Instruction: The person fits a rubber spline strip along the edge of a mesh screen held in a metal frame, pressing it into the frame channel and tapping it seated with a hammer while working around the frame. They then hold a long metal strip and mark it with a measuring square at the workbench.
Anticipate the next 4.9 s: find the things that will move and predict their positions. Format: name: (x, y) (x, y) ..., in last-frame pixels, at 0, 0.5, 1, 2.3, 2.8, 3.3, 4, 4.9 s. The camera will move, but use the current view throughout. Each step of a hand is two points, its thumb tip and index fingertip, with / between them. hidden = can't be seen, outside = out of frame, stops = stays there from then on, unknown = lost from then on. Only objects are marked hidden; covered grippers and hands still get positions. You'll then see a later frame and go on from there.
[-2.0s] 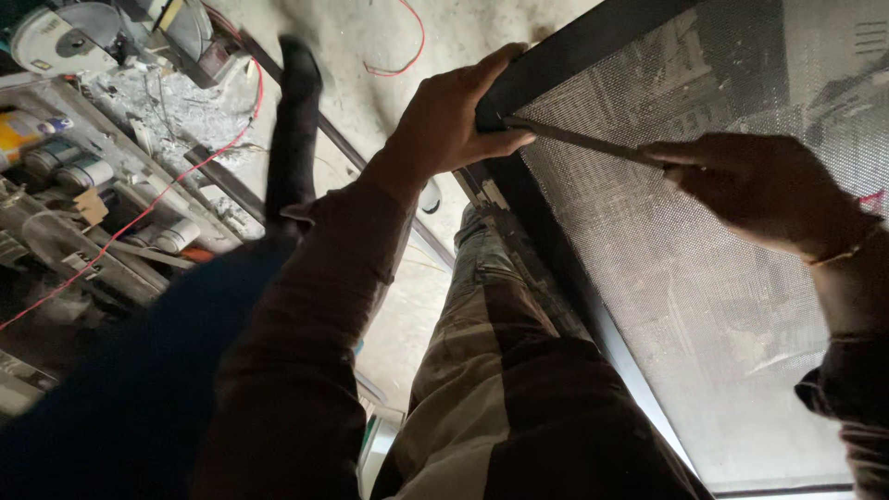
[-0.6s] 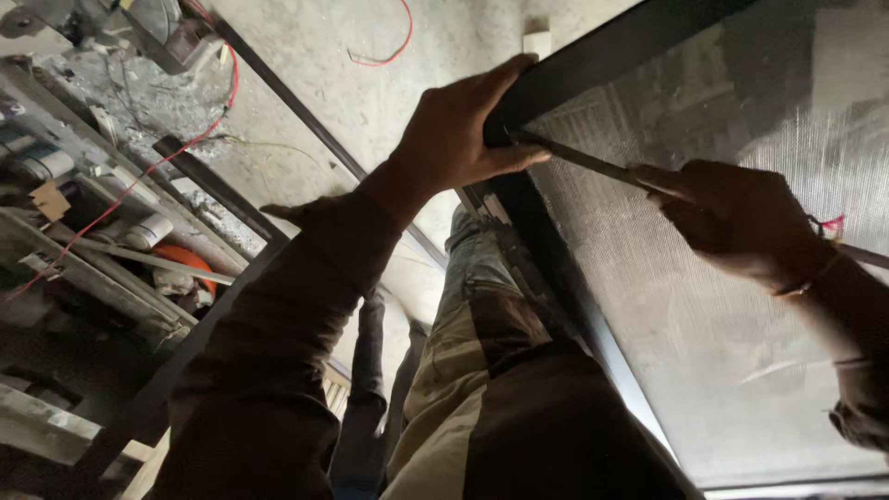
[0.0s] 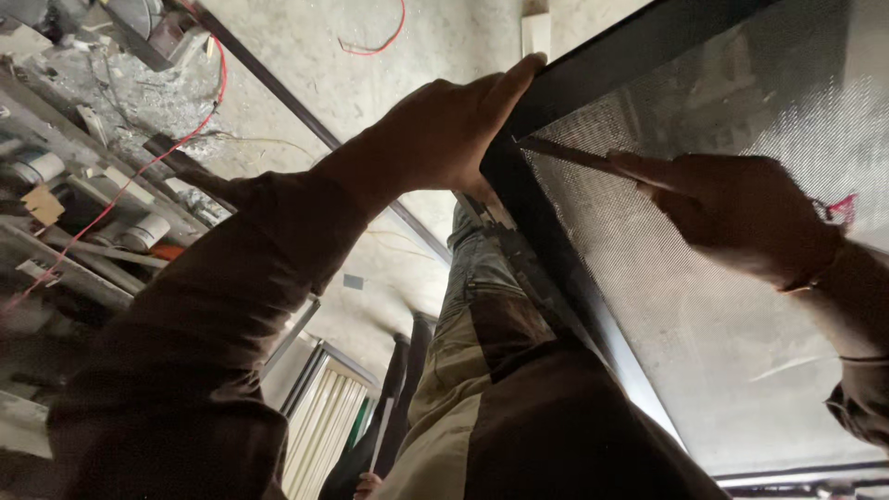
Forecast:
long brown rubber spline strip: (611, 167) (609, 173) (584, 175) (657, 352) (701, 361) (680, 359) (696, 346) (696, 346)
left hand: (497, 209)/(534, 51) (495, 211)/(531, 49) (497, 207)/(530, 47) (413, 107)/(442, 33) (429, 84)/outside (428, 98)/outside (477, 163)/(514, 65) (589, 311)/(590, 296)
right hand: (650, 194)/(623, 157) (636, 192)/(607, 153) (613, 204)/(594, 168) (683, 397)/(713, 399) (709, 420)/(724, 427) (685, 422)/(695, 425) (708, 464)/(723, 476) unknown

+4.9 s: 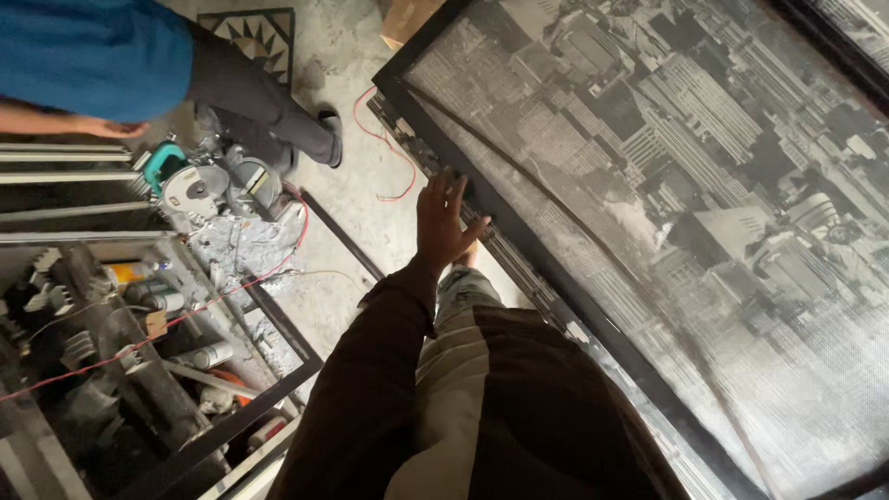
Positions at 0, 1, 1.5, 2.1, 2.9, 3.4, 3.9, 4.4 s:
long brown rubber spline strip: (611, 261) (538, 234) (559, 242) (559, 232) (560, 235) (557, 239) (561, 245) (568, 247)
wooden-handled hammer: hidden (452, 89) (462, 100) (466, 99) (471, 105) (473, 117) (507, 117) (590, 316)
left hand: (489, 220)/(464, 176) (499, 182)/(499, 168) (504, 197)/(511, 169) (508, 181)/(510, 175) (511, 182)/(516, 175) (508, 183)/(512, 176) (499, 188)/(500, 177) (489, 193)/(500, 173)

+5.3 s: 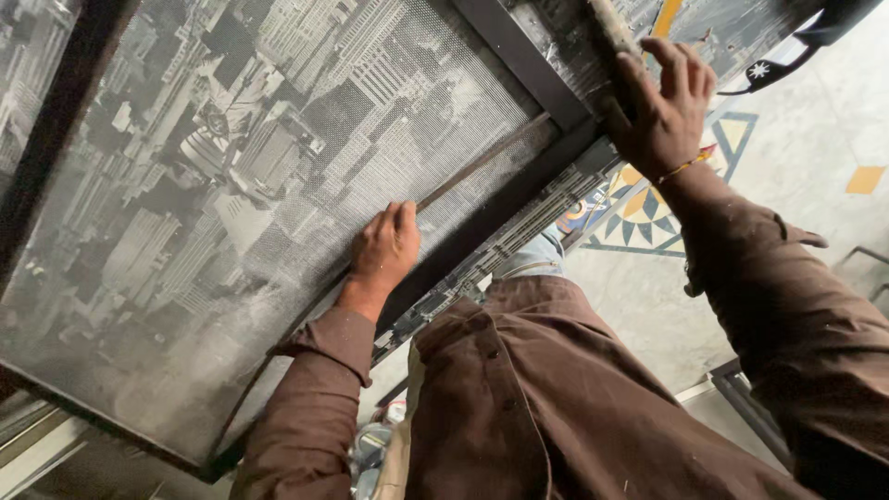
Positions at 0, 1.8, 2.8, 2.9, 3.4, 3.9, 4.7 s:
long brown rubber spline strip: (340, 275) (286, 111) (316, 93) (317, 90) (310, 106) (303, 145) (207, 31)
wooden-handled hammer: (618, 42) (697, 167) stops
left hand: (410, 219)/(412, 199) (425, 142)/(397, 130) (452, 140)/(415, 129) (452, 140)/(416, 127) (466, 151)/(429, 143) (477, 162)/(451, 146) (314, 67)/(319, 57)
right hand: (613, 106)/(625, 68) (598, 142)/(593, 141) (606, 144)/(588, 125) (606, 142)/(585, 116) (598, 130)/(583, 92) (597, 112)/(582, 77) (559, 121)/(567, 97)

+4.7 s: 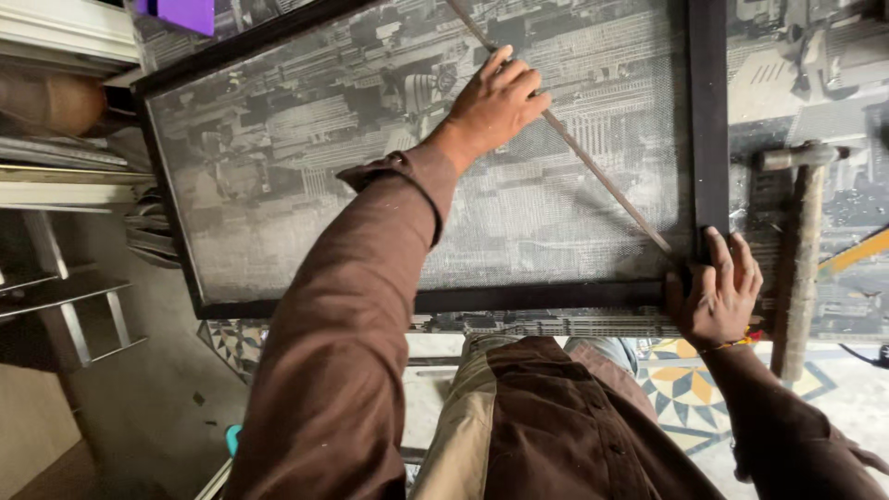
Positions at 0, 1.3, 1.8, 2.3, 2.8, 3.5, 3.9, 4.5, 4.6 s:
long brown rubber spline strip: (479, 35) (400, 232) (403, 231) (407, 254) (402, 271) (400, 276) (398, 277) (457, 286) (460, 293)
wooden-handled hammer: (802, 250) (818, 259) (826, 319) (823, 298) (819, 342) (838, 291) (879, 282) (804, 223) (799, 238)
left hand: (527, 106)/(536, 102) (558, 284)/(556, 252) (668, 319)/(666, 265) (679, 324)/(672, 276) (671, 310)/(665, 282) (665, 304)/(662, 292) (663, 306)/(657, 295) (552, 269)/(505, 267) (550, 269)/(506, 266)
right hand: (673, 274)/(693, 261) (802, 269)/(835, 249) (813, 351)/(817, 279) (800, 337)/(796, 282) (805, 359)/(783, 290) (817, 341)/(809, 278) (861, 339)/(885, 259) (822, 275)/(796, 213) (817, 280)/(785, 229)

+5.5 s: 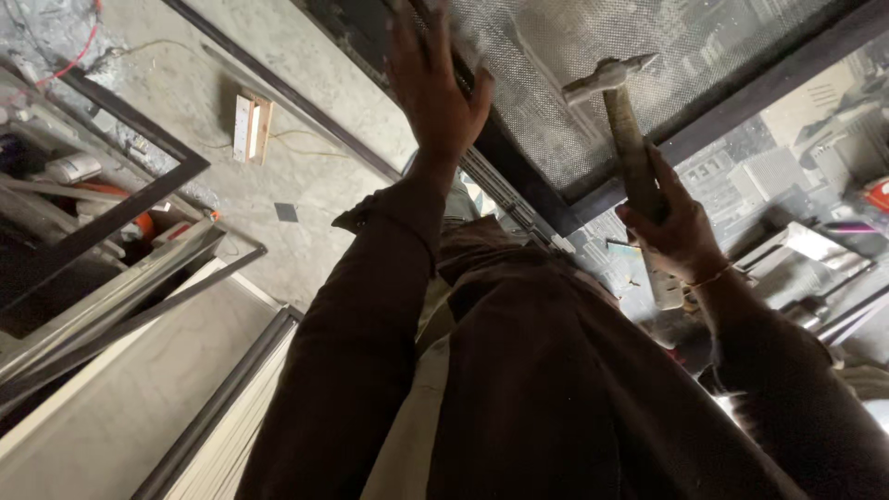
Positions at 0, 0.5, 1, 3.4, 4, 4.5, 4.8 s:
long brown rubber spline strip: (465, 72) (444, 45) (444, 49) (426, 57) outside stops
wooden-handled hammer: (636, 169) (578, 188) (605, 161) (495, 120) (487, 57) (495, 12) outside
left hand: (481, 62)/(438, 11) (446, 35)/outside (436, 42)/outside outside unknown
right hand: (620, 216)/(650, 152) (588, 205)/(601, 148) (591, 208)/(609, 145) (523, 150)/(541, 81) (506, 106)/(525, 43) (497, 57)/(525, 17) (448, 3)/outside

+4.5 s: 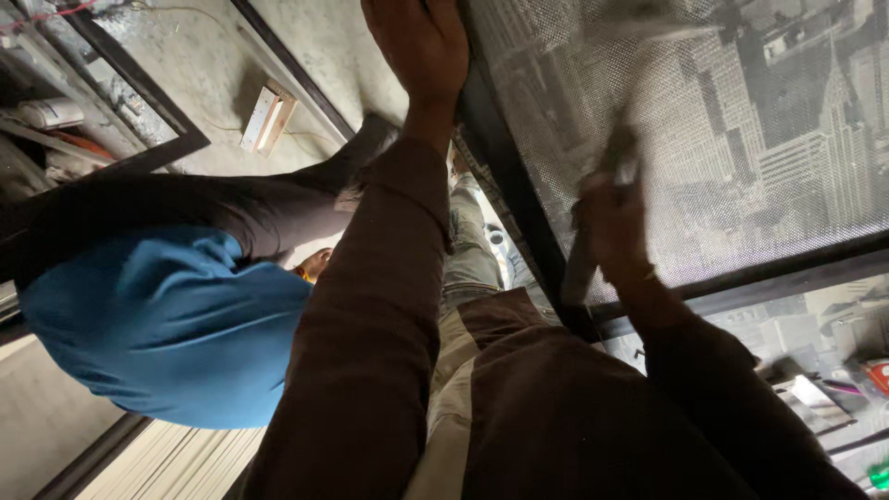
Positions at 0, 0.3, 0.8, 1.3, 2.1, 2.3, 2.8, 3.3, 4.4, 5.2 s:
long brown rubber spline strip: (489, 83) (489, 83) (489, 83) (489, 83) (489, 83) (489, 83) (489, 83) outside outside outside
wooden-handled hammer: (611, 153) (602, 111) (556, 76) outside outside outside outside outside stops
right hand: (590, 177)/(617, 144) (573, 134)/(602, 87) (555, 85)/(571, 56) (538, 11)/outside outside outside outside (397, 10)/outside outside outside

